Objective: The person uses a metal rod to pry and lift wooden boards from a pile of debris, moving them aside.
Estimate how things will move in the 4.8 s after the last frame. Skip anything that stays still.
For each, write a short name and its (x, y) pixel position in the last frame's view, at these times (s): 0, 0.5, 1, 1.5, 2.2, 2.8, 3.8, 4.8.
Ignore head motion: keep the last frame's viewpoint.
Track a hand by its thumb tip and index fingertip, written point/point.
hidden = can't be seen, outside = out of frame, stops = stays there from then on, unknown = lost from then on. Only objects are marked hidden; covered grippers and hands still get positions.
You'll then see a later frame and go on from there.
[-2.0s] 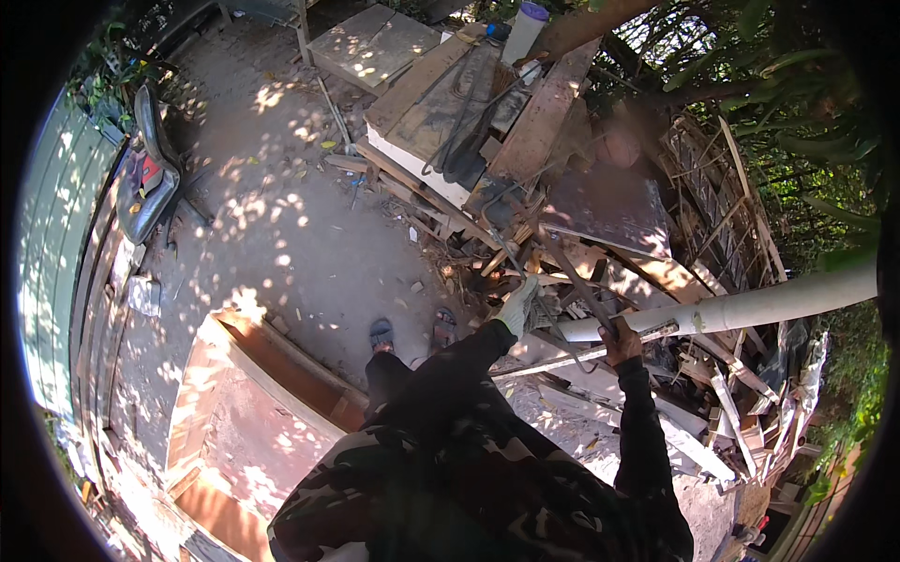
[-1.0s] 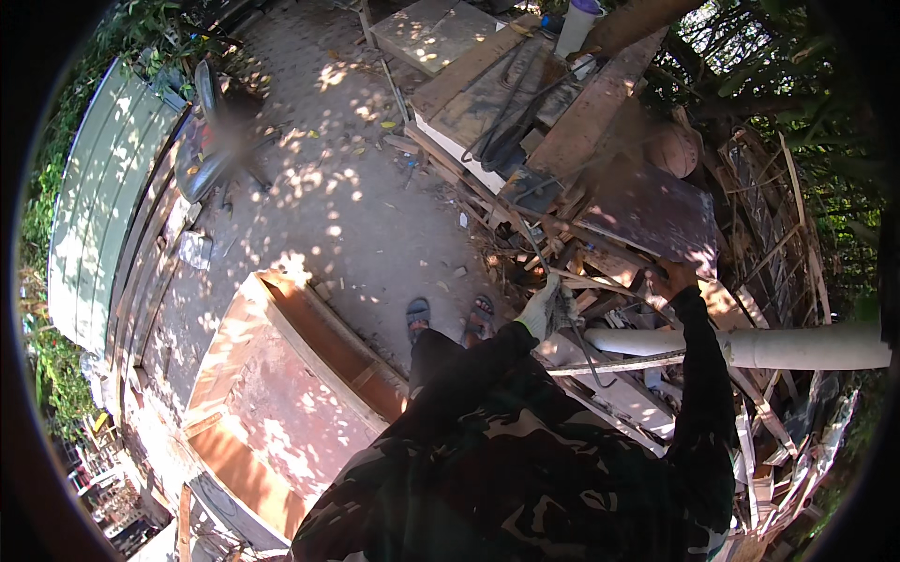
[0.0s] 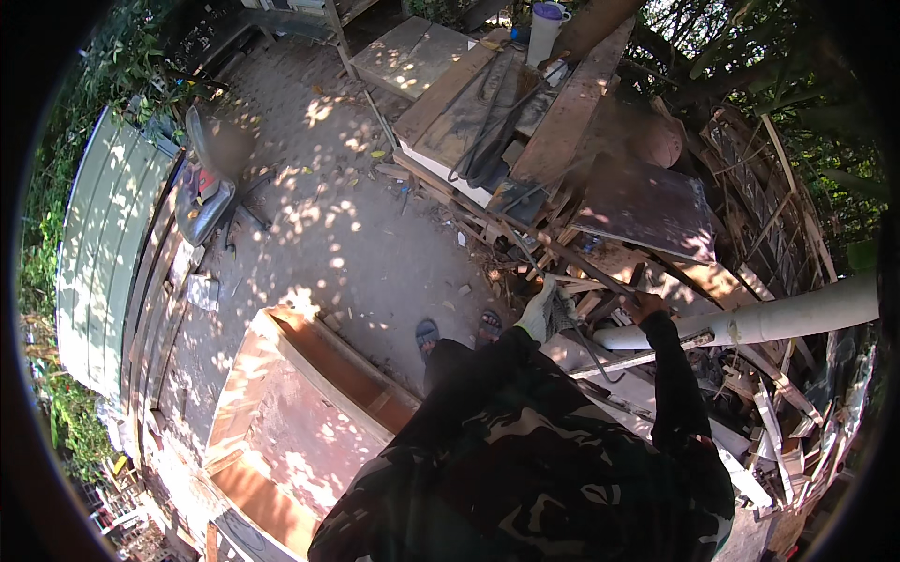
long thin steel rebar with hooked end: (509, 230) (509, 233) (512, 239) (504, 237) (515, 245) (517, 244) (526, 258) (503, 259)
thick rusty metal lever bar: (592, 270) (588, 273) (585, 284) (569, 293) (597, 282) (609, 269) (609, 276) (574, 291)
left hand: (548, 279)/(564, 295) (548, 282)/(560, 300) (538, 283)/(556, 308) (521, 293)/(537, 315) (530, 289)/(544, 315) (531, 290)/(547, 315) (541, 329)/(556, 349) (498, 332)/(504, 355)
right hand: (619, 301)/(632, 294) (614, 303)/(636, 298) (610, 317)/(633, 327) (593, 337)/(615, 353) (624, 314)/(647, 318) (641, 292)/(662, 292) (630, 303)/(656, 307) (597, 343)/(623, 366)

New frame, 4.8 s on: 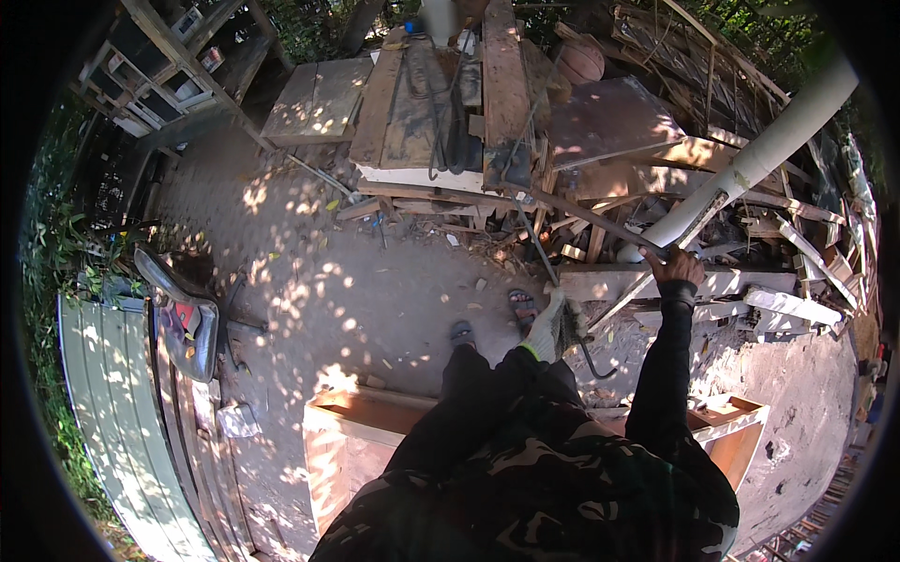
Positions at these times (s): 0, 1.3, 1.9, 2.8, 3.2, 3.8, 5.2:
long thin steel rebar with hooked end: (525, 221) (507, 219) (505, 218) (508, 213) (506, 219) (498, 214) (503, 210)
thick rusty metal lever bar: (595, 219) (591, 222) (589, 224) (574, 245) (568, 250) (550, 261) (573, 267)
left hand: (557, 289)/(574, 307) (518, 307)/(528, 327) (513, 308)/(527, 327) (513, 311)/(521, 335) (507, 313)/(515, 337) (477, 309)/(480, 333) (483, 315)/(483, 335)
right hand: (642, 251)/(672, 259) (638, 257)/(664, 264) (633, 258)/(660, 263) (608, 297)/(636, 316) (601, 307)/(625, 329) (571, 324)/(591, 355) (602, 321)/(626, 343)

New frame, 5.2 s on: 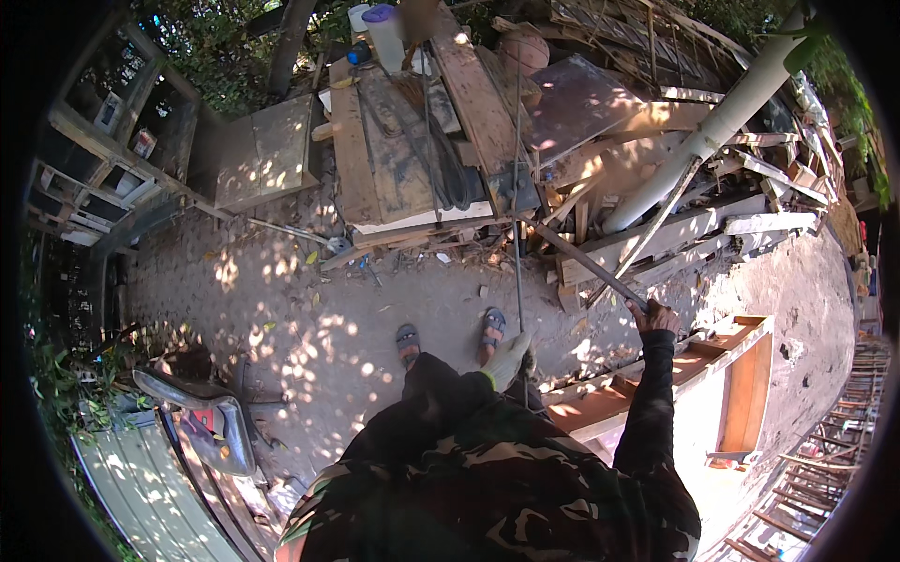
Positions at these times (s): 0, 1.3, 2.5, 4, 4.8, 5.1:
thick rusty metal lever bar: (586, 263) (583, 274) (569, 287) (586, 266) (576, 247) (587, 254)
left hand: (528, 335)/(533, 352) (533, 331)/(533, 347) (510, 334)/(512, 351) (502, 336)/(489, 345) (512, 353)/(504, 355) (511, 354)/(520, 359)
right hand: (627, 304)/(649, 315) (616, 320)/(638, 333) (597, 333)/(618, 352) (622, 309)/(646, 323) (621, 295)/(638, 301) (629, 298)/(650, 307)

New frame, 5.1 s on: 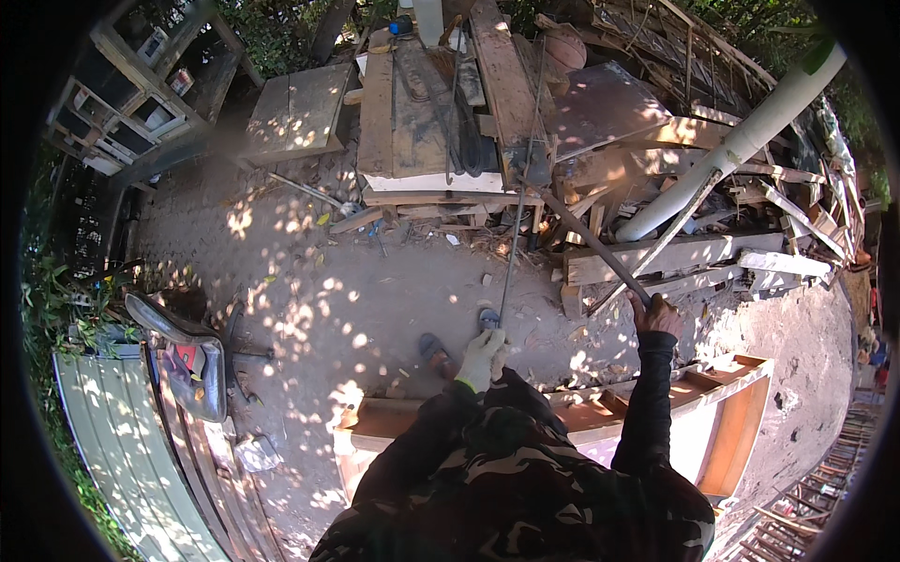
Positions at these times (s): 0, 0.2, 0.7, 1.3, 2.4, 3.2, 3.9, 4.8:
long thin steel rebar with hooked end: (519, 218) (520, 214) (515, 200) (505, 214) stops
thick rusty metal lever bar: (592, 243) (597, 237) (590, 226) (591, 214) (581, 237) (583, 251) (569, 249) (572, 248)
left hand: (498, 332)/(507, 340) (499, 333)/(509, 343) (483, 349)/(492, 351) (457, 340)/(451, 339) (459, 345)/(450, 344) (465, 356)/(454, 359) (461, 355)/(455, 359) (459, 350)/(452, 345)
right hand: (629, 294)/(650, 310) (636, 287)/(655, 301) (634, 273)/(654, 282) (640, 253)/(657, 256) (612, 293)/(628, 304) (611, 307)/(627, 313) (597, 310)/(602, 324) (608, 308)/(621, 320)

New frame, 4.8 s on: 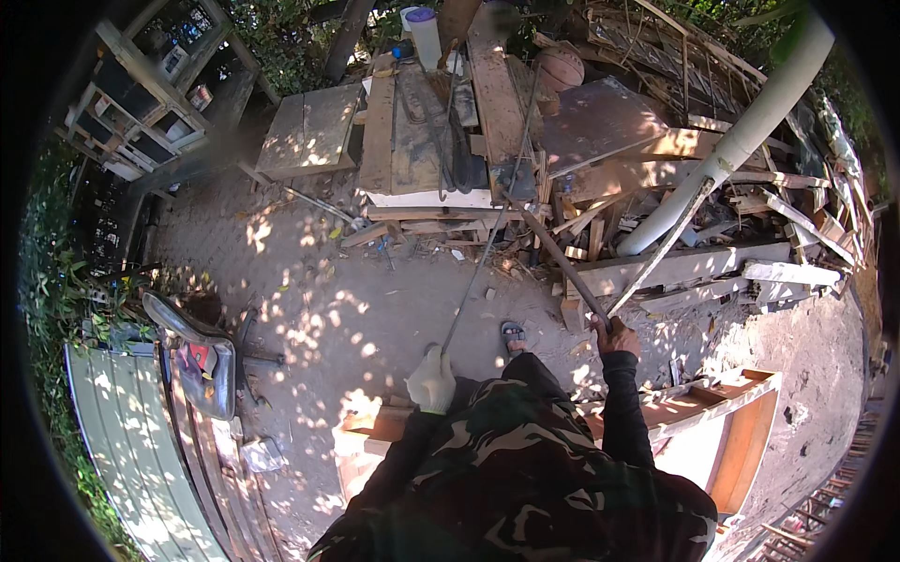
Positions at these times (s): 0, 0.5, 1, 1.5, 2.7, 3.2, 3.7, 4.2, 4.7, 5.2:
long thin steel rebar with hooked end: (496, 228) (499, 233) (498, 232) (494, 231) (487, 231) (484, 239) (487, 245) stops
thick rusty metal lever bar: (560, 260) (578, 242) (581, 230) (582, 230) (590, 225) (584, 215) (584, 221) (573, 247) (549, 263) (553, 262)
left hand: (448, 355)/(442, 351) (474, 357)/(484, 370) (479, 353)/(485, 364) (469, 347)/(466, 356) (444, 342)/(434, 348) (442, 344)/(431, 347) (446, 354)/(438, 364) (454, 354)/(445, 363) (453, 359)/(447, 367) (447, 364)/(441, 373)
right hand: (596, 317)/(610, 330) (626, 280)/(643, 284) (634, 262)/(647, 262) (635, 265)/(651, 265) (638, 254)/(656, 252) (639, 242)/(651, 243) (638, 247)/(650, 246) (610, 292)/(622, 298) (574, 327)/(585, 340) (585, 327)/(590, 349)

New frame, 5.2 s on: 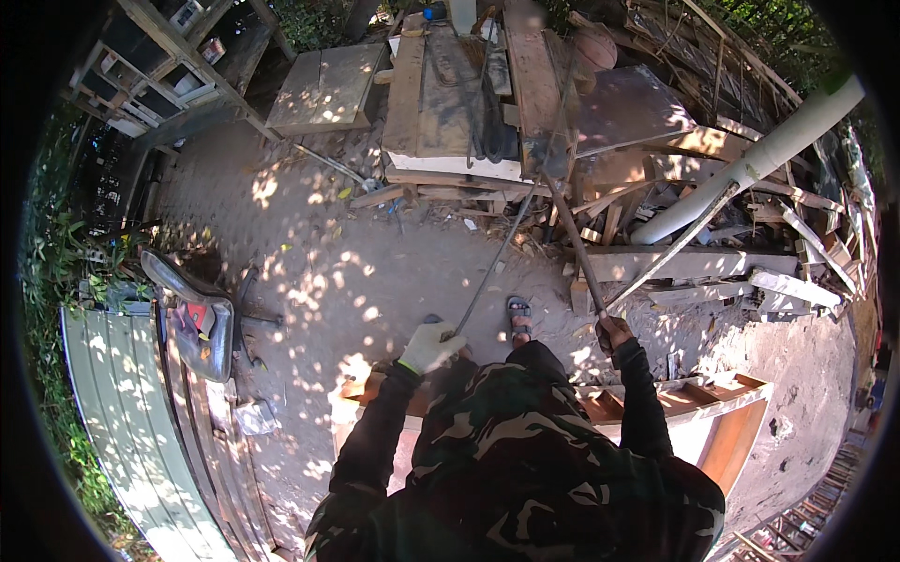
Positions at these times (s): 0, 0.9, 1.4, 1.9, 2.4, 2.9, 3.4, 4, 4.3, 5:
long thin steel rebar with hooked end: (519, 219) (531, 207) (544, 207) (544, 200) (536, 191) (540, 175) (535, 182) (535, 187) (530, 190) (525, 216)
thick rusty metal lever bar: (577, 243) (584, 242) (587, 257) (581, 256) (606, 238) (624, 167) (612, 211) (619, 200) (622, 204) (615, 206)
left hand: (463, 338)/(455, 347) (466, 322)/(481, 366) (473, 341)/(489, 376) (491, 348)/(511, 378) (496, 328)/(495, 332) (502, 320)/(504, 322) (486, 319)/(474, 325) (505, 289)/(507, 296) (482, 343)/(481, 340) (463, 375)/(472, 360)
right hand: (602, 312)/(605, 335) (622, 316)/(621, 347) (619, 333)/(611, 350) (610, 330)/(609, 354) (647, 292)/(658, 304) (670, 234)/(683, 240) (639, 274)/(644, 288) (631, 269)/(620, 292) (634, 283)/(623, 304) (640, 277)/(632, 297)

